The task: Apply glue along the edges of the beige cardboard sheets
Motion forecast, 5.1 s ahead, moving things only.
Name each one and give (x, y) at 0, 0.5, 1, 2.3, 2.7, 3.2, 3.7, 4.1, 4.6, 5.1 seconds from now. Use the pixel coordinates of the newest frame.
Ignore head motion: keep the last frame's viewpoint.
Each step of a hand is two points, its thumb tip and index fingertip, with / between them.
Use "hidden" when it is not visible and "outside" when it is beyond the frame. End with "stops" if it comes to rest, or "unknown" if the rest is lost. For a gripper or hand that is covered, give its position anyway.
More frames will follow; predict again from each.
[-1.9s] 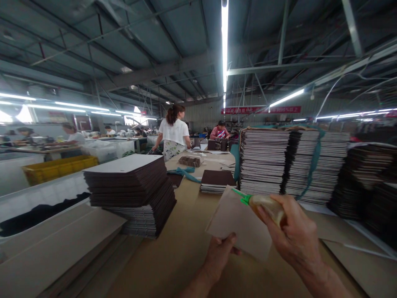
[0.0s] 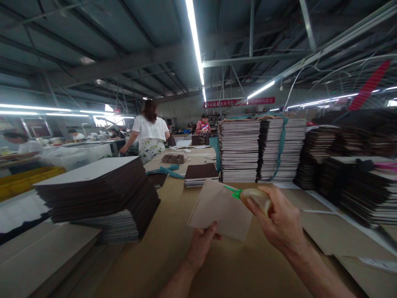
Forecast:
glue bottle with green nozzle: (256, 199) (268, 205) (274, 207) (285, 209) (285, 212) (283, 213) (285, 218) (285, 217) (288, 231) (279, 240)
left hand: (217, 223)/(219, 221) (215, 222)/(217, 218) (216, 222)/(217, 220) (215, 221)/(215, 218) (213, 219)/(213, 216) (213, 220)/(213, 218) (213, 220)/(213, 217) (213, 219)/(213, 217) (211, 217)/(209, 216) (211, 218)/(210, 215)
right hand: (252, 200)/(258, 192) (261, 204)/(270, 197) (268, 206)/(276, 201) (279, 208)/(287, 203) (280, 213)/(288, 206) (279, 214)/(285, 208) (279, 219)/(285, 213) (278, 219)/(286, 212) (283, 230)/(289, 223) (275, 240)/(279, 230)

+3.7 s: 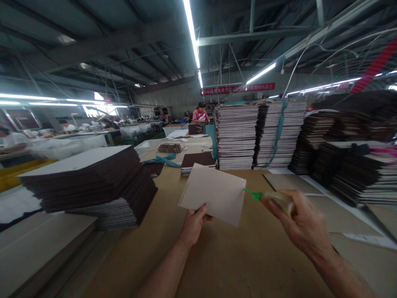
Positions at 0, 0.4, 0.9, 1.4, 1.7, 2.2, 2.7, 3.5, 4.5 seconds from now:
glue bottle with green nozzle: (277, 202) (277, 201) (279, 213) (270, 222) (268, 223) (270, 223) (267, 228) (269, 223) (270, 230)
right hand: (271, 203)/(277, 197) (271, 203)/(279, 196) (274, 213)/(281, 206) (266, 222)/(270, 213) (264, 222)/(268, 214) (266, 224)/(269, 215) (264, 227)/(266, 217) (267, 223)/(269, 213) (268, 232)/(270, 220)

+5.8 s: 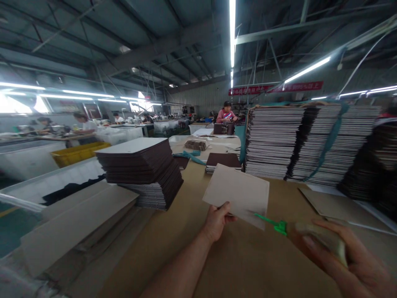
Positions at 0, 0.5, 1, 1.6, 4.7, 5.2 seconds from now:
glue bottle with green nozzle: (315, 240) (309, 241) (307, 258) (339, 266) hidden hidden
beige cardboard sheet: (238, 195) (215, 186) (215, 187) (276, 192) hidden (282, 188)
beige cardboard sheet: (81, 222) (81, 222) (81, 222) hidden (39, 252) (26, 217)
left hand: (231, 203)/(231, 202) (216, 195)/(215, 195) (212, 196)/(212, 193) (267, 192)/(266, 194) (49, 287)/(56, 250) outside/(0, 246)
right hand: (311, 240)/(315, 226) (305, 239)/(307, 230) (311, 253)/(307, 245) (342, 264)/(334, 252) unknown

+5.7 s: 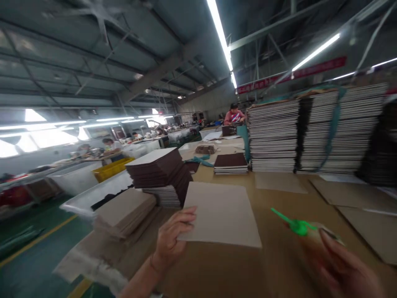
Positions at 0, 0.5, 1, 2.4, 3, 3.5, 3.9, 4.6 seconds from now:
glue bottle with green nozzle: (319, 242) (312, 242) (303, 240) (268, 208) (256, 213) (252, 219) (253, 219) (295, 202)
beige cardboard sheet: (220, 214) (253, 221) (261, 218) (245, 192) (253, 196) (254, 196) (247, 193) (237, 190)
left hand: (191, 233)/(195, 233) (224, 224)/(223, 230) (230, 215)/(230, 203) (245, 207)/(248, 207) (255, 214)/(256, 210) (254, 215)/(254, 214) unknown
right hand: (323, 240)/(316, 234) (313, 235)/(302, 238) (300, 229)/(293, 231) (261, 205)/(268, 196) (253, 214)/(257, 203) (250, 218)/(252, 208) (249, 221)/(250, 209) (291, 195)/(296, 195)

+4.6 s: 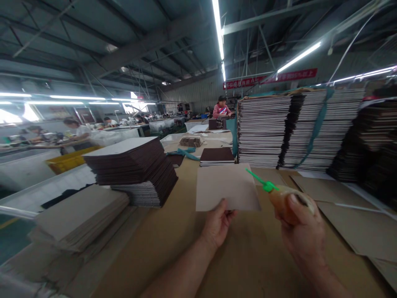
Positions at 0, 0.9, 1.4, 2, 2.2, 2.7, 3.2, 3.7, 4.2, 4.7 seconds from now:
glue bottle with green nozzle: (290, 203) (244, 227) (245, 223) (242, 218) (243, 215) (241, 214) (249, 201) (250, 202) (259, 183) (261, 183)
beige cardboard sheet: (226, 188) (237, 191) (244, 193) (242, 192) (243, 192) (242, 193) (240, 198) (240, 199) (242, 204) (244, 204)
right hand: (288, 197)/(290, 195) (243, 226)/(246, 214) (242, 227)/(244, 214) (239, 223)/(241, 210) (240, 217)/(243, 203) (241, 213)/(244, 200) (244, 206)/(249, 192) (246, 202)/(250, 191) (253, 184)/(262, 173) (254, 186)/(262, 175)

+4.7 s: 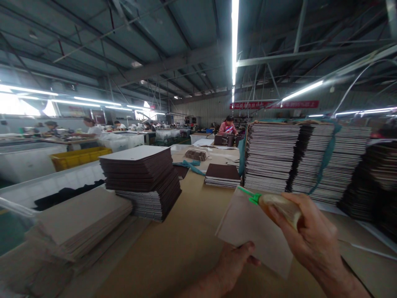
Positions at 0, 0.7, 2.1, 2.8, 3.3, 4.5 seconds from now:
glue bottle with green nozzle: (279, 209) (275, 214) (299, 221) (314, 232) (323, 237) (350, 256)
right hand: (272, 212)/(280, 201) (271, 213)/(277, 201) (293, 218)/(300, 209) (307, 231)/(315, 222) (318, 235)/(321, 227) (344, 251)/(350, 246)

